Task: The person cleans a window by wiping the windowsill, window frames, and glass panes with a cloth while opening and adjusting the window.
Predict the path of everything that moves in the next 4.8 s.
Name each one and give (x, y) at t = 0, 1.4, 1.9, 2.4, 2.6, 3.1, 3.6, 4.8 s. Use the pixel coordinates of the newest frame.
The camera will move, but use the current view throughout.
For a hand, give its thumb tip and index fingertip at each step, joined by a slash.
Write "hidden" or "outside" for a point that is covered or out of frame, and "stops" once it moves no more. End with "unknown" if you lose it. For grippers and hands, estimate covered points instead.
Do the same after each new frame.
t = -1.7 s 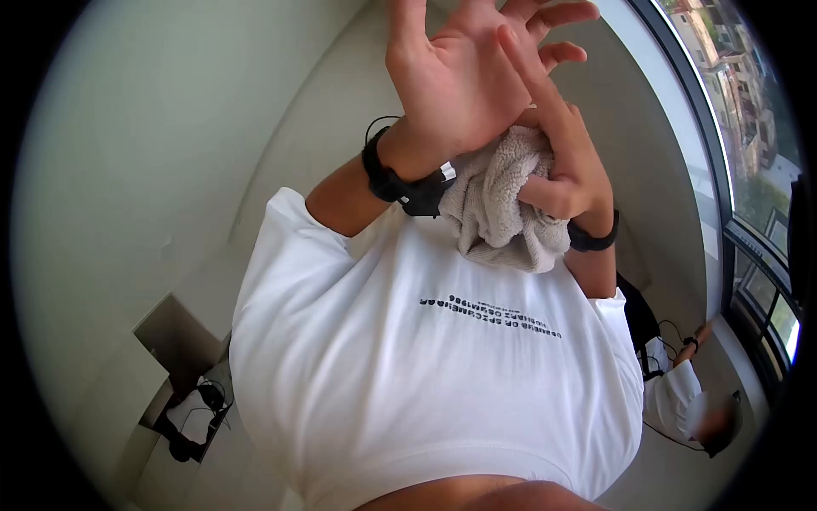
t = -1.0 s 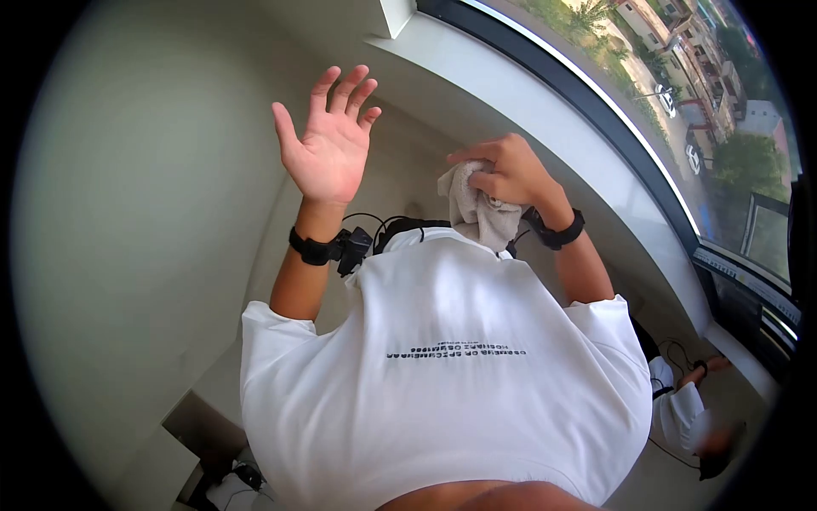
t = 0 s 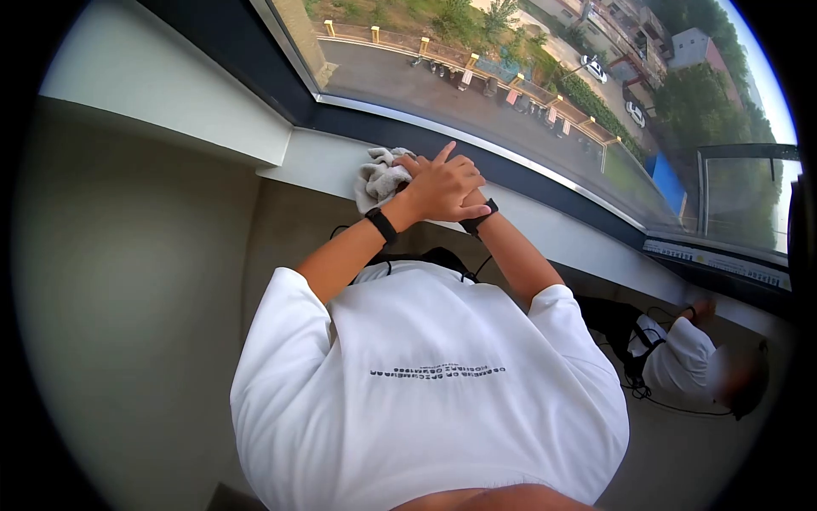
light grey cleaning cloth: (382, 178) (520, 207) (441, 171) (398, 149) (441, 164) (577, 218) (502, 177) (588, 233)
left hand: (484, 208)/(477, 181) (502, 244)/(528, 214) (416, 187)/(429, 168) (391, 182)/(394, 155) (425, 187)/(438, 165) (569, 230)/(583, 219) (487, 192)/(497, 173) (592, 241)/(597, 234)
right hand: (410, 187)/(405, 161) (530, 218)/(537, 197) (430, 200)/(441, 158) (411, 173)/(399, 148) (450, 191)/(446, 165) (568, 239)/(588, 219) (501, 197)/(514, 170) (579, 248)/(596, 239)

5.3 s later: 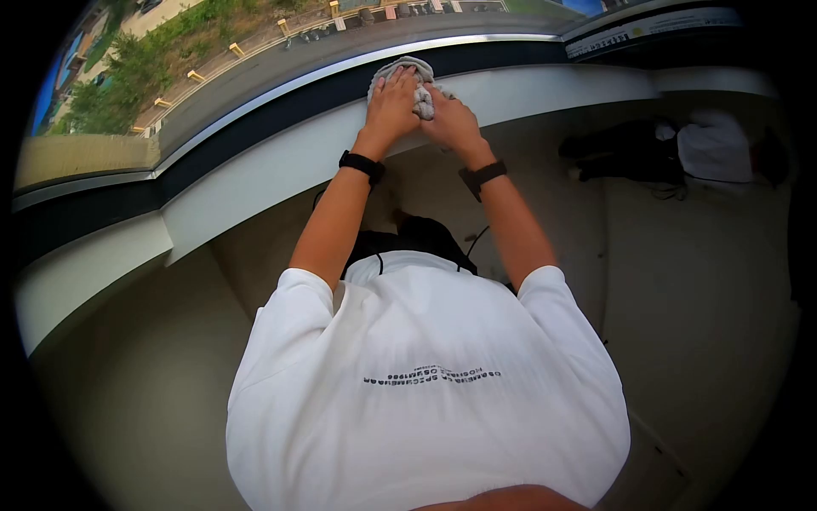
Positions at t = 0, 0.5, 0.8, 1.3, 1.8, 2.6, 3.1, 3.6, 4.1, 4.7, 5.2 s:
light grey cleaning cloth: (408, 87) (301, 131) (321, 119) (483, 57) (522, 48) (506, 67) (509, 68) (508, 74) (511, 66) (496, 66) (483, 52)
left hand: (408, 110)/(414, 79) (306, 149)/(296, 128) (327, 132)/(315, 118) (476, 70)/(481, 49) (517, 65)/(523, 43) (467, 97)/(477, 77) (363, 100)/(357, 86) (365, 93)/(351, 84) (367, 91)/(352, 82) (382, 91)/(367, 78) (496, 97)/(480, 73)
right hand: (416, 118)/(426, 86) (322, 162)/(309, 122) (345, 151)/(327, 112) (490, 85)/(494, 54) (518, 74)/(531, 52) (522, 70)/(533, 55) (530, 65)/(531, 51) (518, 64)/(520, 50) (525, 52)/(526, 40) (509, 43)/(509, 36) (497, 64)/(504, 47)

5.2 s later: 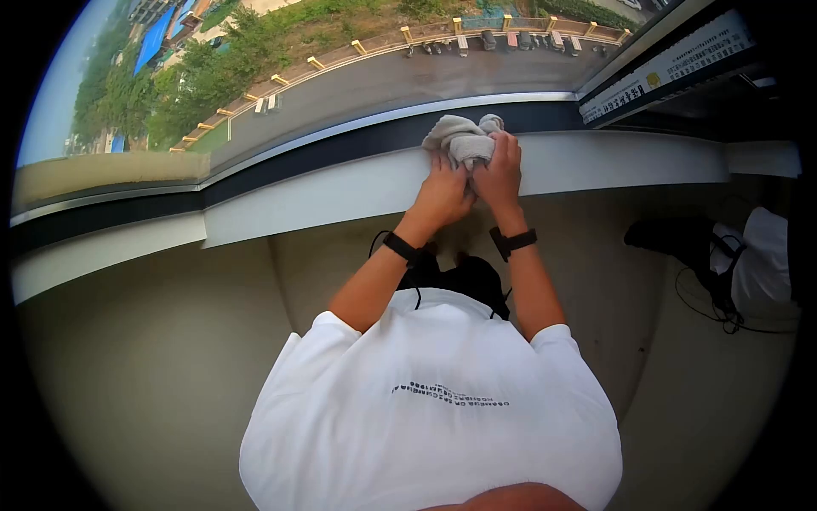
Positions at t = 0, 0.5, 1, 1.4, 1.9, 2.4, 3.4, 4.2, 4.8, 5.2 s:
light grey cleaning cloth: (463, 139) (443, 146) (265, 193) (245, 192) (254, 212) (118, 235) (141, 219) (188, 205) (226, 202) (230, 209)
left hand: (472, 193)/(461, 162) (422, 176)/(424, 163) (281, 208)/(255, 195) (244, 191)/(225, 185) (249, 213)/(249, 201) (120, 264)/(111, 246) (140, 226)/(141, 203) (184, 201)/(187, 191) (223, 207)/(224, 202) (221, 216)/(225, 210)
right hand: (477, 155)/(488, 135) (447, 156)/(465, 128) (279, 207)/(266, 185) (264, 215)/(249, 187) (264, 221)/(245, 200) (115, 226)/(106, 210) (131, 215)/(121, 215) (169, 207)/(162, 204) (212, 198)/(207, 194) (218, 197)/(208, 194)

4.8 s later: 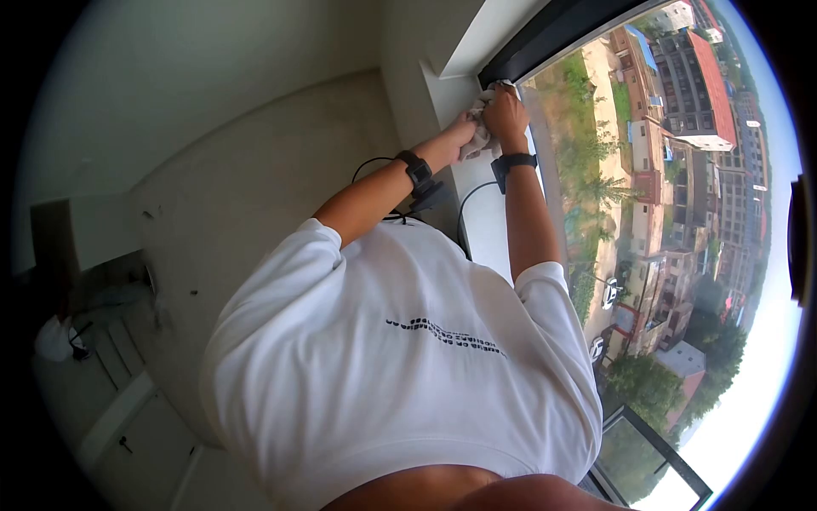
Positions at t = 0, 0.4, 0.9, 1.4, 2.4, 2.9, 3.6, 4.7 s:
light grey cleaning cloth: (484, 121) (471, 122) (473, 131) (516, 89) (496, 90) (476, 161) (520, 291) (511, 276)
left hand: (480, 118)/(481, 114) (469, 115)/(466, 107) (471, 140)/(463, 102) (501, 121)/(506, 75) (499, 107)/(498, 79) (497, 129)/(505, 117) (499, 265)/(516, 264) (508, 253)/(524, 263)
right hand: (493, 102)/(494, 88) (489, 104)/(492, 86) (484, 93)/(493, 90) (539, 59)/(551, 37) (498, 82)/(499, 68) (478, 142)/(493, 169) (520, 321)/(535, 310) (499, 294)/(516, 294)

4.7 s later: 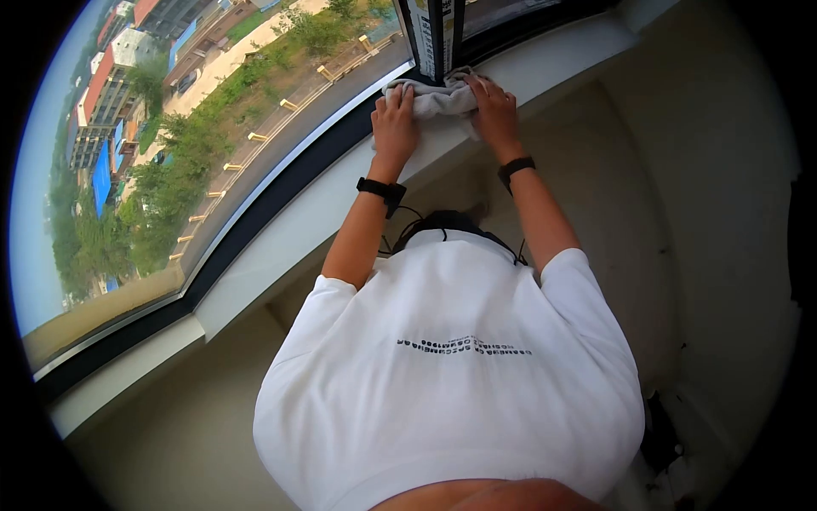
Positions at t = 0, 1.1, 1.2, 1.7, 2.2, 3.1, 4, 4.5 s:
light grey cleaning cloth: (440, 98) (497, 79) (504, 70) (471, 80) (542, 50) outside hidden outside
left hand: (406, 119)/(410, 87) (483, 119)/(481, 87) (494, 113)/(489, 80) (480, 132)/(477, 101) (548, 89)/(541, 59) (645, 4)/outside outside outside
right hand: (479, 104)/(468, 79) (508, 70)/(499, 50) (512, 69)/(506, 42) (474, 105)/(479, 67) (547, 70)/(549, 45) outside unknown

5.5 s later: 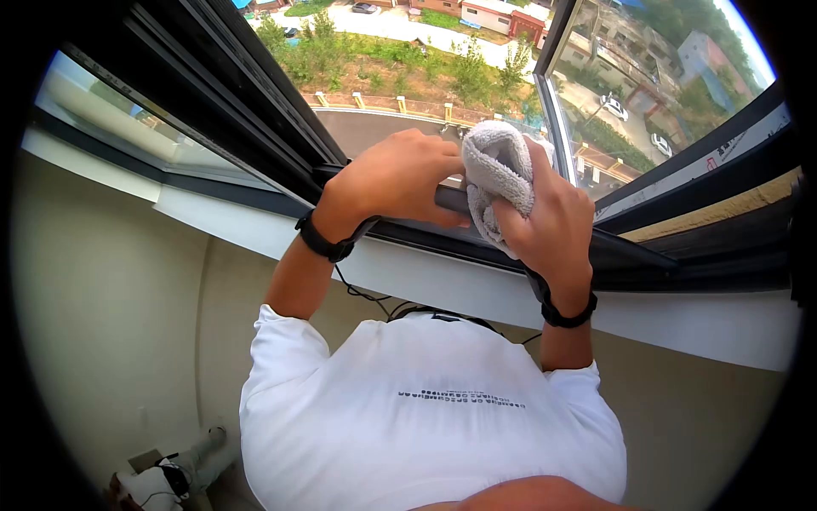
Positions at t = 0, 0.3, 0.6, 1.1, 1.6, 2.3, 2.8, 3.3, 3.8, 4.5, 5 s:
light grey cleaning cloth: (498, 181) (585, 209) (616, 217) (434, 158) (422, 269) (481, 280) (404, 256) (467, 286) (536, 313) (531, 323) (479, 315)
left hand: (457, 217)/(467, 176) (412, 208)/(403, 170) (271, 119)/(178, 113) (273, 103)/(163, 104) (277, 106)/(171, 111) (429, 273)/(421, 250) (387, 270)/(394, 245) (438, 284)/(468, 267) (516, 330)/(546, 294) (516, 319)/(529, 312) (472, 315)/(484, 304)
right hand: (505, 195)/(521, 143) (604, 209)/(603, 168) (631, 214)/(635, 180) (442, 160)/(447, 109) (435, 290)/(427, 289) (493, 292)/(466, 266) (422, 275)/(405, 258) (476, 299)/(471, 276) (541, 314)/(553, 300) (522, 327)/(537, 319) (462, 327)/(493, 309)

